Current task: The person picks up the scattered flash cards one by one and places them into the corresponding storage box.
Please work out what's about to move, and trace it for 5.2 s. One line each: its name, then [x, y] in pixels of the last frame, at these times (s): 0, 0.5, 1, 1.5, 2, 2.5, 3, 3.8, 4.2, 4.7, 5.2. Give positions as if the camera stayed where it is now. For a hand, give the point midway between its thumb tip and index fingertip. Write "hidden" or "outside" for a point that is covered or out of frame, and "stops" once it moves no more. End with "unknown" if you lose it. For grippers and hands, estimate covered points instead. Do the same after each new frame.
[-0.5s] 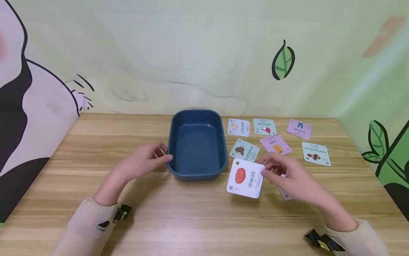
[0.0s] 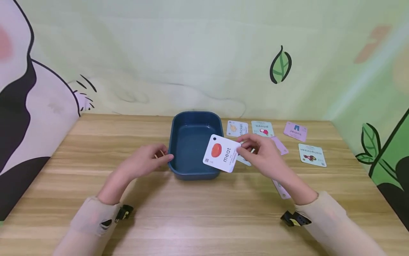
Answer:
white meat flash card: [222, 153] [201, 153] [199, 160] [203, 162] stops
purple socks flash card: [282, 190] [282, 190] [282, 190] [282, 190] [282, 190] [282, 190] [285, 179] [282, 172] [278, 169] stops
right hand: [231, 145] [212, 145] [204, 149] [211, 146] [254, 158] [272, 171] [274, 175] [273, 171] stops

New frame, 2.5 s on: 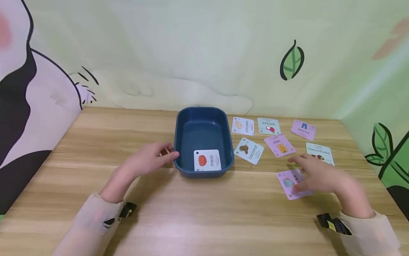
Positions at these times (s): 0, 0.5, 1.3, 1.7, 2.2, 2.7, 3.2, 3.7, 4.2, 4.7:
purple socks flash card: [294, 183] [298, 183] [293, 175] [290, 172] [289, 172] [288, 172] [288, 173] [286, 171] [286, 170] [277, 169]
right hand: [279, 171] [280, 175] [279, 170] [276, 167] [279, 169] [279, 169] [278, 169] [277, 168] [279, 166] [280, 158]

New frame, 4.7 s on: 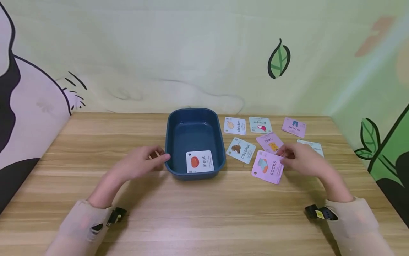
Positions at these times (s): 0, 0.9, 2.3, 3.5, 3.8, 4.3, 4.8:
purple socks flash card: [268, 167] [235, 141] [205, 160] [198, 161] stops
left hand: [169, 156] [168, 148] [168, 143] stops
right hand: [272, 156] [244, 134] [212, 153] [226, 149] [236, 144] [250, 139] [262, 134]

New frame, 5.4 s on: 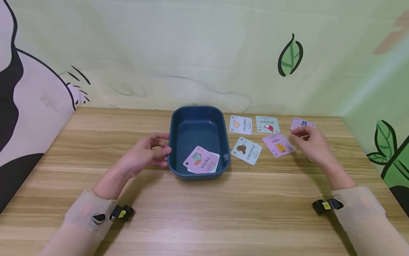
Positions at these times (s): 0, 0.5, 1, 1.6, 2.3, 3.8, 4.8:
pale blue mangosteen flash card: [323, 155] [323, 155] [323, 155] [310, 152] [311, 152] [309, 161] [280, 149]
right hand: [282, 134] [283, 139] [285, 144] [291, 144] [298, 146] [302, 151] [286, 139]

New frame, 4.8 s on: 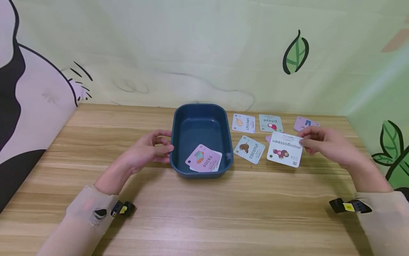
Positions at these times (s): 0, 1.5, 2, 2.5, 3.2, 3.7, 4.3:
pale blue mangosteen flash card: [285, 149] [220, 146] [212, 151] [212, 156] [206, 161] stops
right hand: [290, 139] [232, 140] [225, 144] [221, 147] [222, 150] [224, 151] [231, 151]

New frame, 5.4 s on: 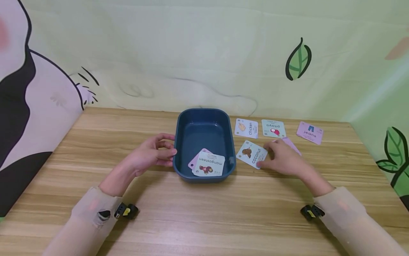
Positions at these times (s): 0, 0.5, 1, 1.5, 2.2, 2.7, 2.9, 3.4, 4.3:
pale blue coconut flash card: [252, 154] [253, 155] [252, 156] [252, 155] [252, 138] [248, 135] [239, 140] [232, 149] [212, 159]
right hand: [254, 154] [254, 156] [255, 153] [257, 146] [260, 132] [256, 131] [249, 134] [241, 141] [235, 147]

